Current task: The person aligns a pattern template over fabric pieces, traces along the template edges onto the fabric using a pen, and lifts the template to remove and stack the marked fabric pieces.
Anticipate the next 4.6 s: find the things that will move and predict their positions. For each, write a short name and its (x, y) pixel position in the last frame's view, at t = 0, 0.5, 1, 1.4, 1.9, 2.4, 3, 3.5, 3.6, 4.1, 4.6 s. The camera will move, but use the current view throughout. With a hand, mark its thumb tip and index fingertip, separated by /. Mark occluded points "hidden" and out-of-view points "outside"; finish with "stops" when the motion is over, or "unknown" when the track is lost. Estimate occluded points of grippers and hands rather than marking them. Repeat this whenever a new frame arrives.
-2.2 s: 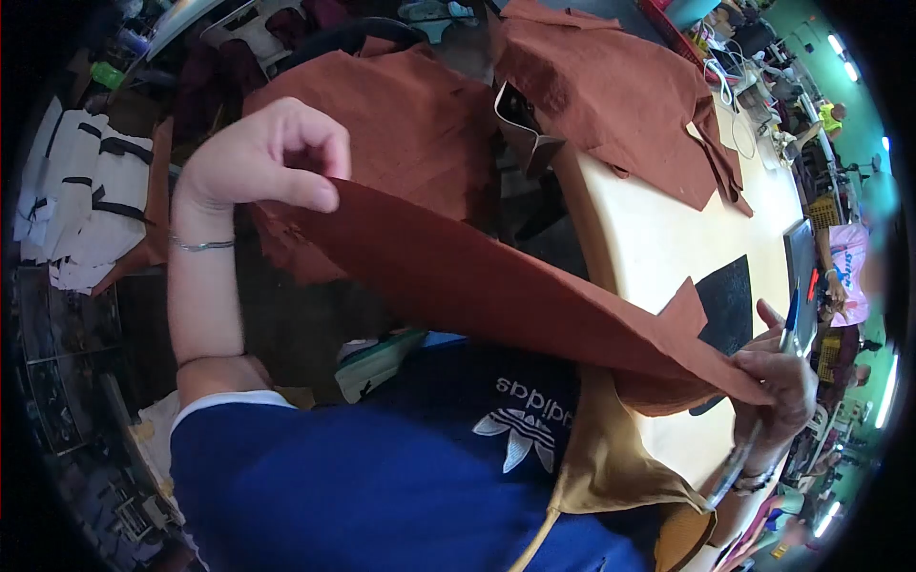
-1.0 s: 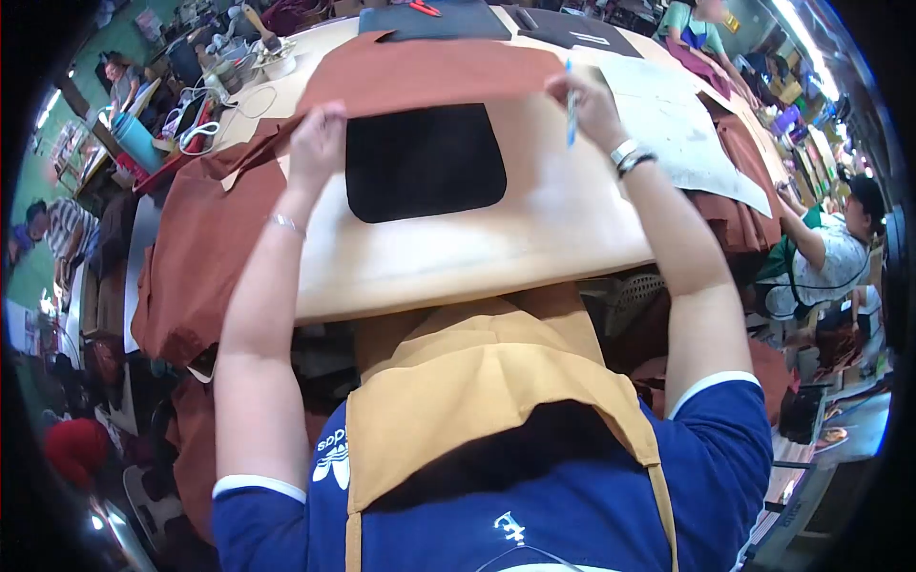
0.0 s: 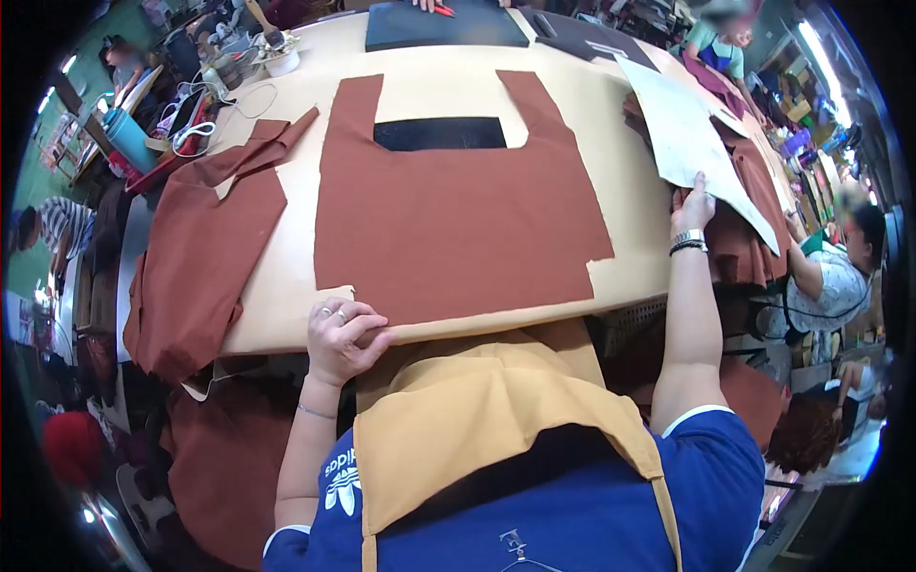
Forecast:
pale grey pattern template: (690, 143) (598, 70) (486, 209) (473, 228) (472, 220) (473, 218) (487, 221) (464, 225) stops
blue ballpoint pen: hidden hidden (699, 242) (625, 246) (618, 239) (618, 239) (631, 240) (630, 236) (631, 237) (559, 164) (500, 140)
left hand: (387, 329)/(379, 322) (352, 241)/(359, 226) (337, 240)/(320, 211) (338, 248)/(320, 224) (338, 241)/(316, 219) (339, 239)/(316, 217) (333, 239)/(319, 218) (336, 240)/(319, 219) (335, 241)/(317, 220) (443, 181)/(436, 148) (443, 183)/(434, 147)
right hand: (702, 168)/(701, 171) (725, 50)/(703, 31) (653, 213)/(649, 189) (592, 237)/(605, 220) (590, 233)/(603, 216) (590, 234)/(603, 217) (606, 226)/(608, 218) (600, 227)/(605, 213) (602, 225)/(606, 213) (535, 152)/(530, 147) (473, 145)/(478, 146)

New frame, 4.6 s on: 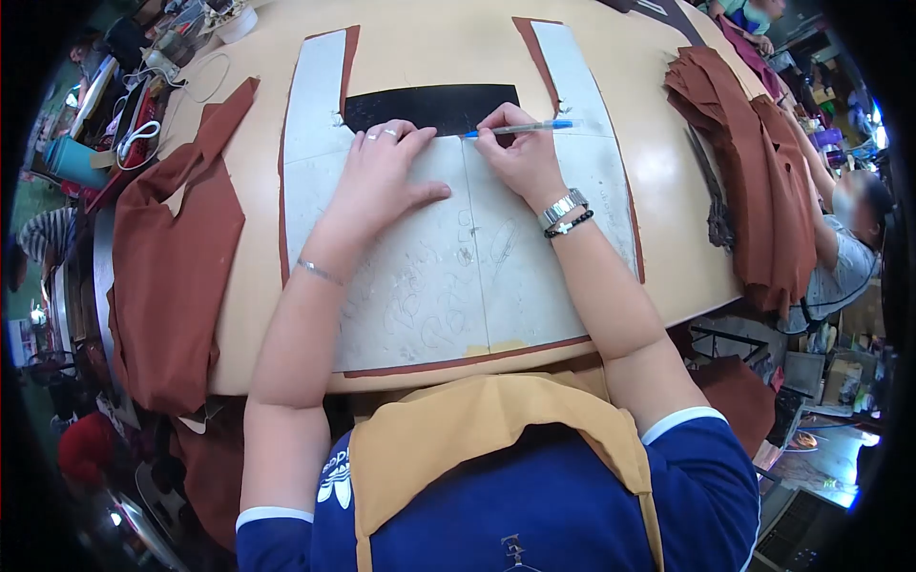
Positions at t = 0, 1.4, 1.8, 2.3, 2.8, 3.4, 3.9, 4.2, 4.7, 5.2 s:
pale grey pattern template: (475, 240) (475, 240) (475, 240) (475, 240) (475, 240) (475, 240) (472, 245) (661, 145) (734, 173) (734, 173)
blue ballpoint pen: (518, 129) (388, 95) (480, 76) (611, 111) (609, 111) (632, 198) (682, 242) (791, 296) (703, 244) (638, 197)
rust-brown fabric piece: (465, 362) (465, 362) (465, 362) (465, 362) (465, 362) (465, 362) (465, 362) (465, 362) (498, 257) (221, 528)
left hand: (437, 187)/(425, 135) (406, 213)/(357, 142) (404, 213)/(368, 147) unknown
right hand: (479, 134)/(486, 134) (355, 117)/(356, 115) (443, 87)/(446, 88) (578, 108)/(579, 110) (578, 108)/(578, 109) (612, 176)/(618, 167) (647, 219)/(642, 197) (782, 249)/(783, 228) (692, 217)/(716, 195) (618, 183)/(623, 163)

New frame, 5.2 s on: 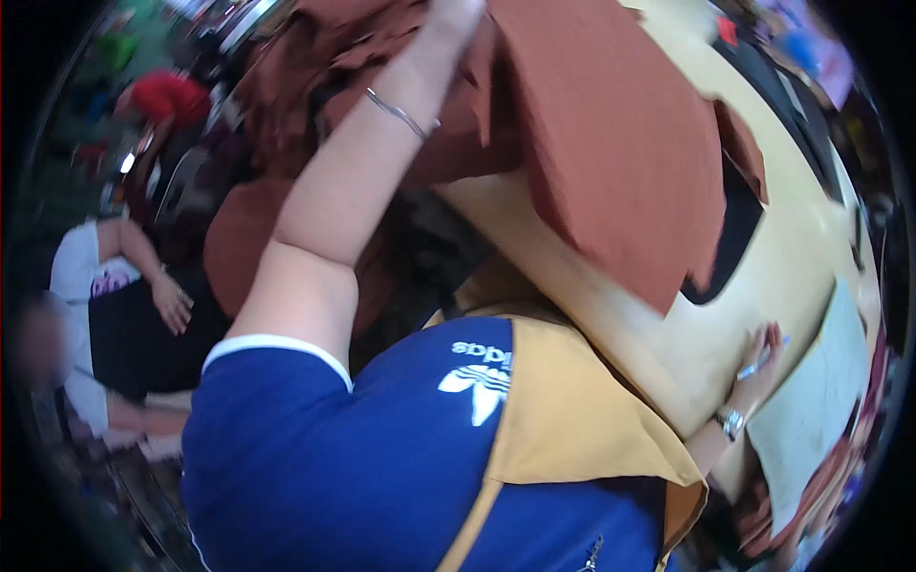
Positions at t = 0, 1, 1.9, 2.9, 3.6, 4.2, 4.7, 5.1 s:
pale grey pattern template: (813, 408) (813, 408) (813, 408) (813, 408) (813, 408) (835, 367) (811, 364) (710, 280)
blue ballpoint pen: (761, 357) (758, 349) (732, 371) hidden (733, 457) (759, 441) (780, 426) (797, 411)
rust-brown fabric piece: (615, 143) (306, 241) (306, 241) (306, 241) (306, 241) (306, 241) (306, 241) hidden
rust-brown fabric piece: (458, 136) (458, 136) (717, 259) hidden (689, 265) (619, 340) stops
left hand: outside (433, 163)/(412, 104) (625, 255)/(665, 258) unknown
right hand: (761, 335)/(773, 328) (756, 329)/(772, 322) (717, 354)/(728, 341) unknown

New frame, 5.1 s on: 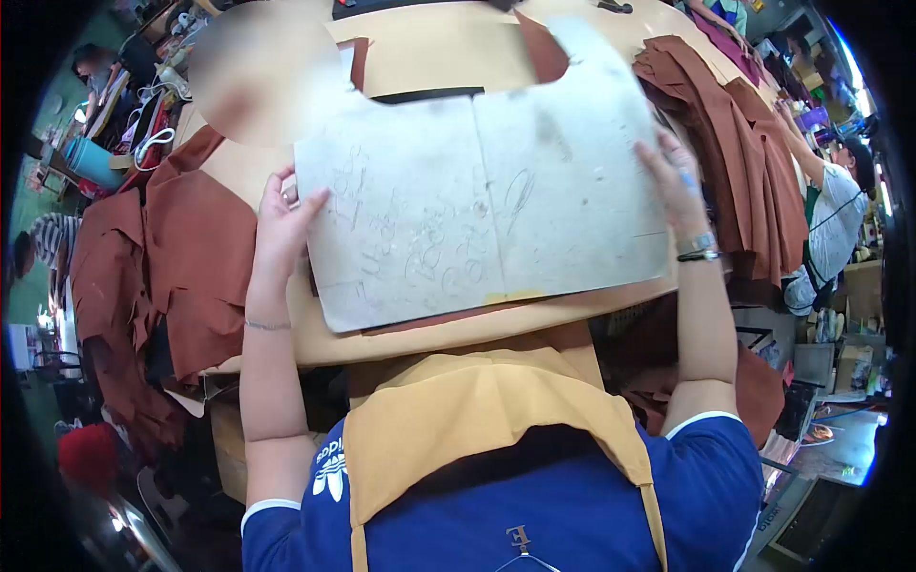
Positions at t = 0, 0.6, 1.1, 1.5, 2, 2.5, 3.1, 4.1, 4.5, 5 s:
pale grey pattern template: (487, 197) (486, 203) (490, 200) (486, 207) (468, 207) (478, 201) (465, 209) stops
blue ballpoint pen: (684, 174) (633, 176) (629, 170) (633, 181) (637, 177) (601, 127) (513, 106) (403, 79) (397, 86) (441, 75)
left hand: (325, 188)/(302, 165) (336, 193)/(309, 170) (332, 194)/(307, 172) (327, 195)/(308, 176) (330, 199)/(305, 178) (429, 151)/(420, 115) (441, 157)/(432, 126) (411, 183)/(380, 134) stops
right hand: (638, 143)/(638, 124) (601, 167)/(616, 153) (603, 167)/(613, 156) (611, 168)/(616, 156) (608, 166)/(614, 153) (593, 96)/(562, 101) (479, 110)/(482, 111) (378, 98)/(381, 100) (369, 105)/(374, 106) (415, 86)/(417, 88)

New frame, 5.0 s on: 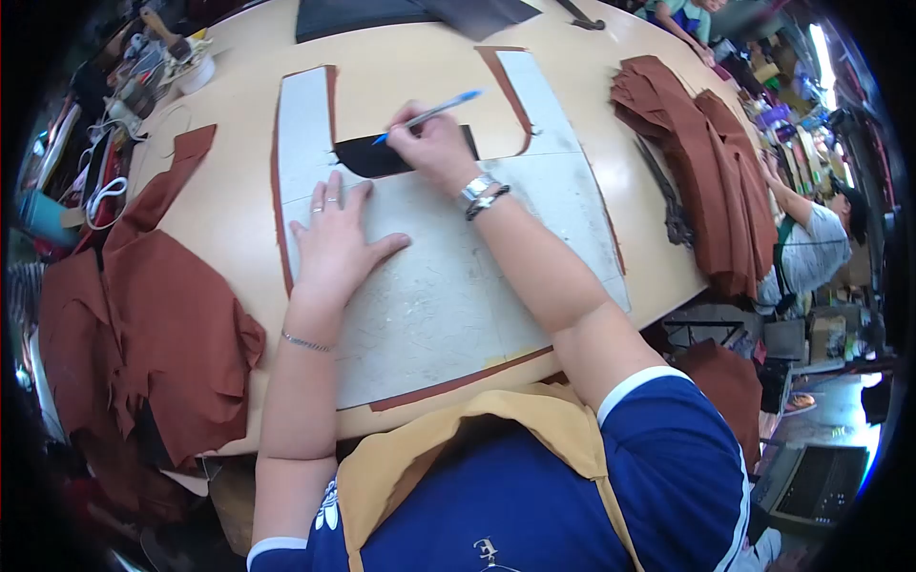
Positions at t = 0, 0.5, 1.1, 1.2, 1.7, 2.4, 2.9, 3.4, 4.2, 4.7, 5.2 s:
pale grey pattern template: (455, 272) (455, 272) (455, 272) (471, 266) (451, 290) (455, 294) (474, 270) (469, 271) (672, 169) stops
blue ballpoint pen: (426, 117) (580, 133) (584, 126) (576, 116) (385, 122) (379, 126) (610, 254) (649, 245) (633, 241) (571, 250) (572, 248)
rust-brown fabric piece: (458, 382) (458, 382) (458, 382) (458, 382) (458, 382) (458, 382) (458, 382) (458, 382) (437, 321) (234, 481) (275, 534)
left hand: (401, 244)/(362, 185) (401, 243)/(363, 185) (400, 244)/(354, 177) (401, 248)/(350, 179) (399, 260)/(346, 202) (408, 249)/(344, 196) (370, 243)/(315, 191) (362, 303)/(299, 260) (288, 237)/(280, 232) (177, 563)/(160, 542) outside
right hand: (398, 130)/(399, 132) (547, 130)/(546, 131) (547, 124)/(546, 123) (539, 108)/(537, 104) (352, 142)/(356, 142) (346, 145)/(352, 145) (590, 235)/(596, 210) (625, 235)/(625, 219) (625, 228)/(636, 199) (549, 246)/(553, 214) (549, 245)/(553, 215)

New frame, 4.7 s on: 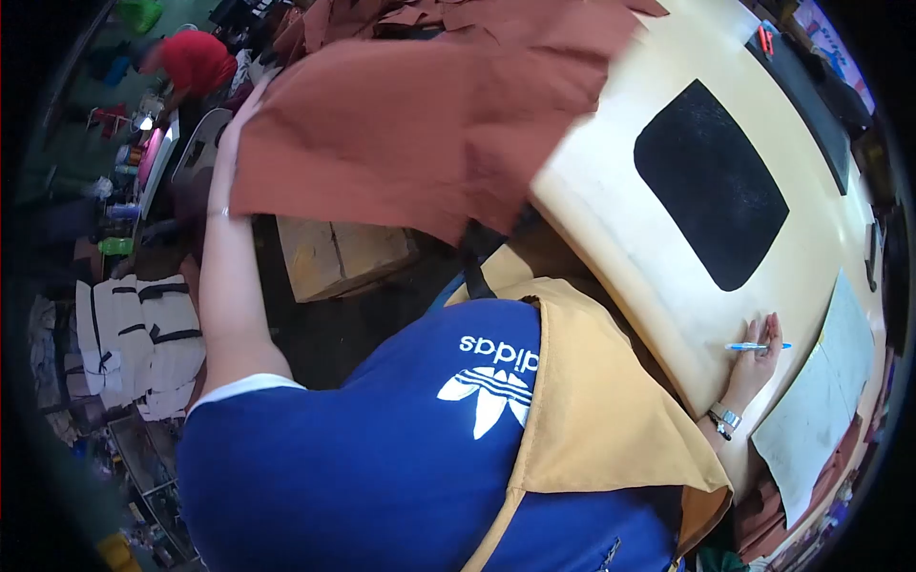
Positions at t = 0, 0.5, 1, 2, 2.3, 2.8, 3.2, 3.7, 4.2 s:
blue ballpoint pen: (757, 346) (759, 346) (758, 347) (717, 330) (788, 397) (712, 402) (690, 396) (752, 374) (773, 402)
rust-brown fabric piece: (429, 129) (324, 216) (350, 209) (350, 209) (350, 209) (350, 209) (350, 209) (350, 209) hidden
rust-brown fabric piece: (517, 50) (517, 50) (517, 50) (666, 197) (701, 295) (710, 318) (701, 298) (725, 306) (733, 217)
rust-brown fabric piece: hidden hidden hidden (695, 82) (695, 82) (702, 121) (538, 7) (567, 21) (567, 21)
left hand: (262, 103)/(274, 84) (273, 242)/(262, 246) (420, 179)/(387, 162) (712, 312)/(724, 294) (628, 131)/(604, 61) (630, 73)/(665, 57) outside (751, 299)/(771, 291) (716, 81)/(712, 91)
right hand: (755, 325)/(773, 315) (756, 325)/(772, 316) (756, 326)/(774, 318) (714, 314)/(739, 301) (781, 390)/(796, 373) (694, 388)/(728, 374) (685, 380)/(696, 371) (719, 341)/(772, 325) (790, 365)/(800, 355)

